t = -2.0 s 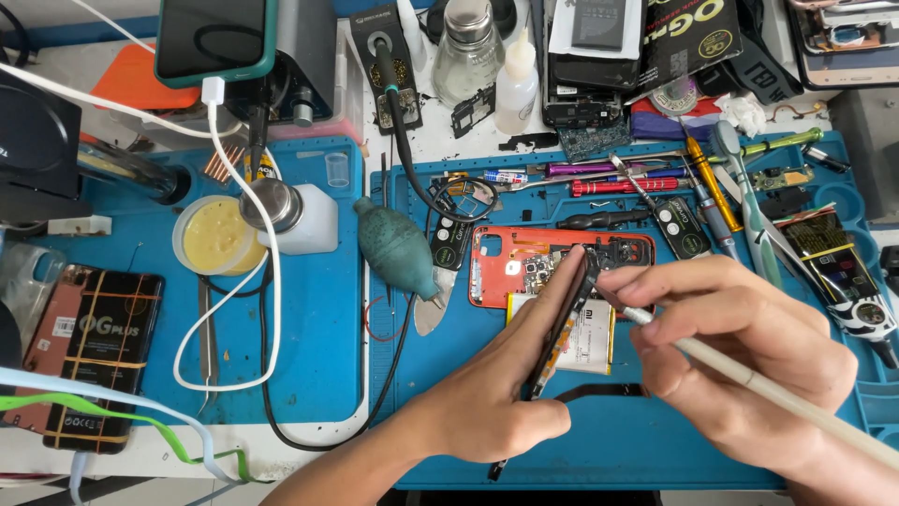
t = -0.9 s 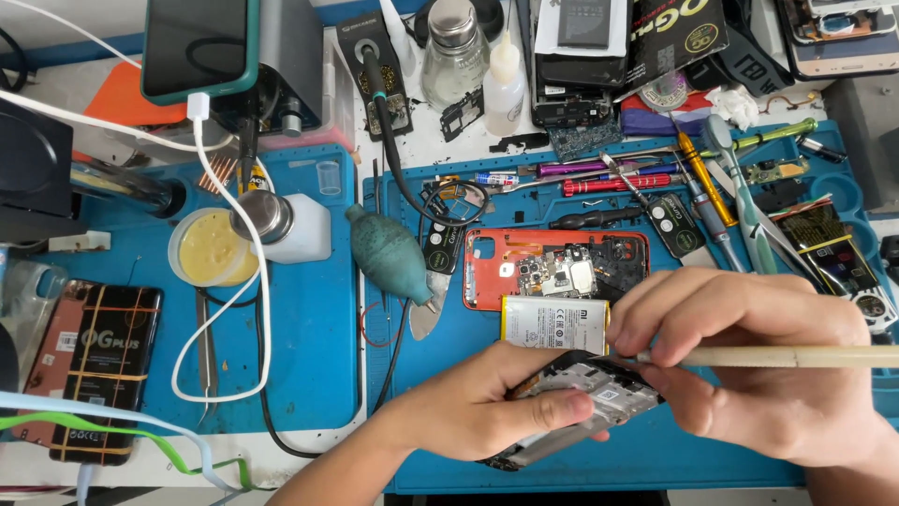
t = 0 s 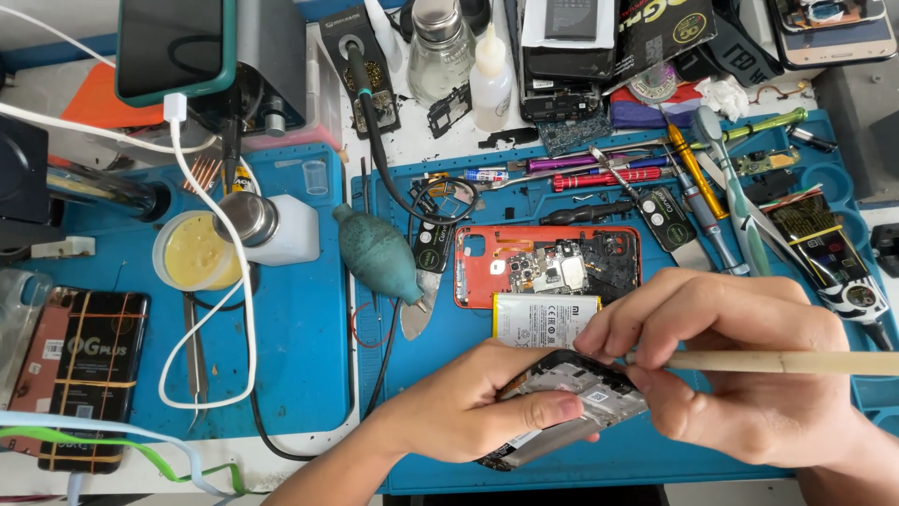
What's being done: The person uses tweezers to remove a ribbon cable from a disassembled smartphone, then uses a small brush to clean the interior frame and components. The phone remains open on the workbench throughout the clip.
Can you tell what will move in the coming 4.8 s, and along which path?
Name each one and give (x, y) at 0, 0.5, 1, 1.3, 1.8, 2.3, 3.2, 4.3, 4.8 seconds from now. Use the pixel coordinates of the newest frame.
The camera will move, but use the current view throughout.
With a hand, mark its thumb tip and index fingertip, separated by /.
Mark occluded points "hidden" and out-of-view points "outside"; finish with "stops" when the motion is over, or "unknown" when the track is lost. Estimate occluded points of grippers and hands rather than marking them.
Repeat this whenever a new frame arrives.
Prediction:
black and gray smartphone frame: (562, 409) (561, 410) (551, 413) (543, 408) (540, 413) (539, 409) (555, 394) (501, 376) (503, 377)
thin metal-tipped tool with long beige handle: (773, 361) (776, 364) (756, 452) (739, 459) (734, 475) (727, 461) (832, 385) (766, 328) (768, 338)
left hand: (574, 402)/(595, 418) (569, 406)/(561, 413) (557, 413)/(585, 402) (556, 408)/(564, 411) (553, 416)/(589, 387) (554, 410)/(569, 403) (556, 388)/(565, 388) (534, 347)/(555, 323) (537, 351)/(554, 335)
right hand: (637, 362)/(650, 360) (634, 369)/(646, 363) (627, 420)/(647, 419) (618, 424)/(632, 412) (621, 443)/(640, 430) (607, 421)/(633, 406) (680, 397)/(700, 401) (628, 348)/(652, 349) (627, 355)/(654, 359)

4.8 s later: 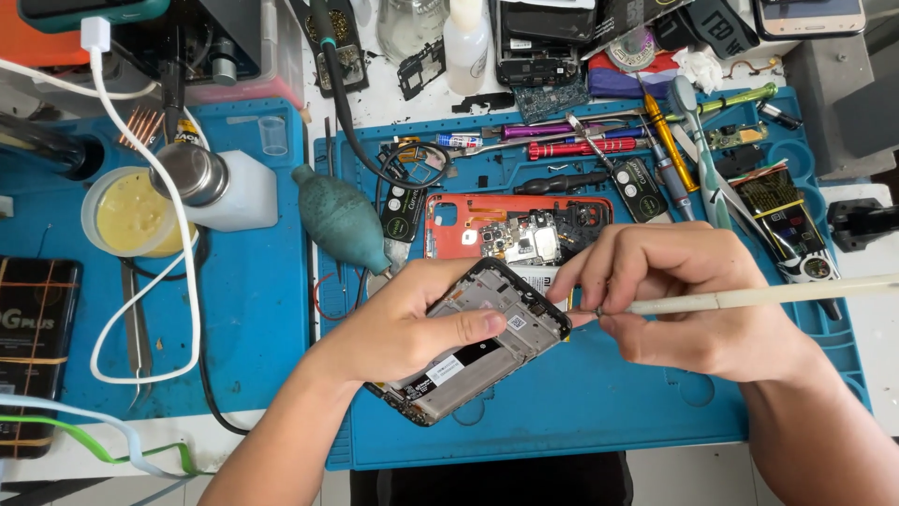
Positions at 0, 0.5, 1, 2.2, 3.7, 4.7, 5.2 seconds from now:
black and gray smartphone frame: (471, 343) (482, 334) (482, 333) (474, 332) (500, 347) stops
thin metal-tipped tool with long beige handle: (737, 298) (756, 335) (759, 331) (747, 355) (729, 396) (700, 414) (700, 415)
left hand: (507, 315)/(524, 302) (499, 317)/(520, 302) (498, 315)/(519, 301) (494, 306)/(507, 304) (503, 295)/(511, 273) stops
right hand: (597, 319)/(625, 322) (622, 339)/(647, 332) (616, 335)/(652, 337) (605, 328)/(639, 339) (601, 335)/(632, 344) (590, 339)/(628, 347) (596, 343)/(633, 354)

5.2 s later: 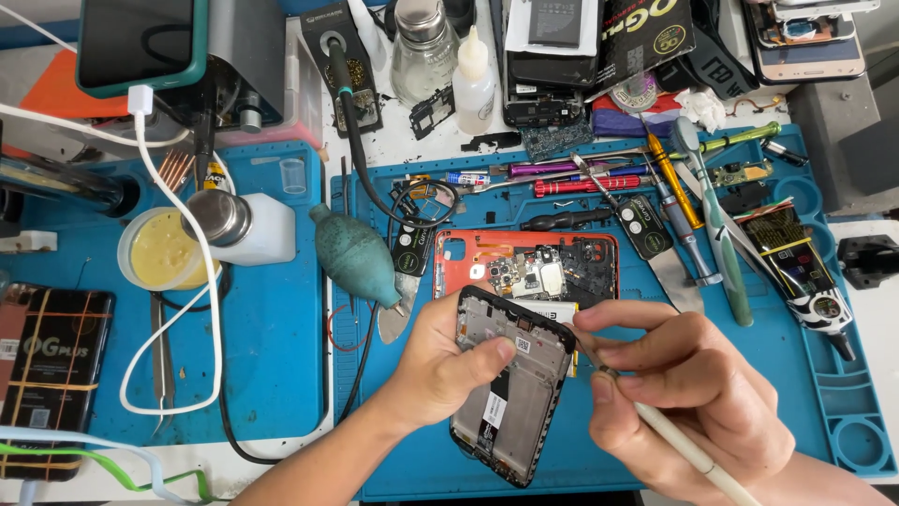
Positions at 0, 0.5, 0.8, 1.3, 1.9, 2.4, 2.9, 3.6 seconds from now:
thin metal-tipped tool with long beige handle: (705, 465) (721, 454) (730, 445) (761, 428) (756, 429) (734, 430) (725, 423) (721, 428)
left hand: (512, 340)/(523, 309) (513, 342)/(517, 322) (517, 345)/(526, 299) (516, 340)/(523, 297) (514, 338)/(520, 300) (513, 326)/(520, 293) (512, 323)/(524, 289) (510, 324)/(524, 300)
right hand: (602, 387)/(638, 399) (597, 379)/(636, 382) (599, 376)/(631, 378) (616, 364)/(659, 382) (610, 364)/(647, 380) (598, 356)/(637, 381) (593, 354)/(635, 376) (590, 358)/(629, 377)

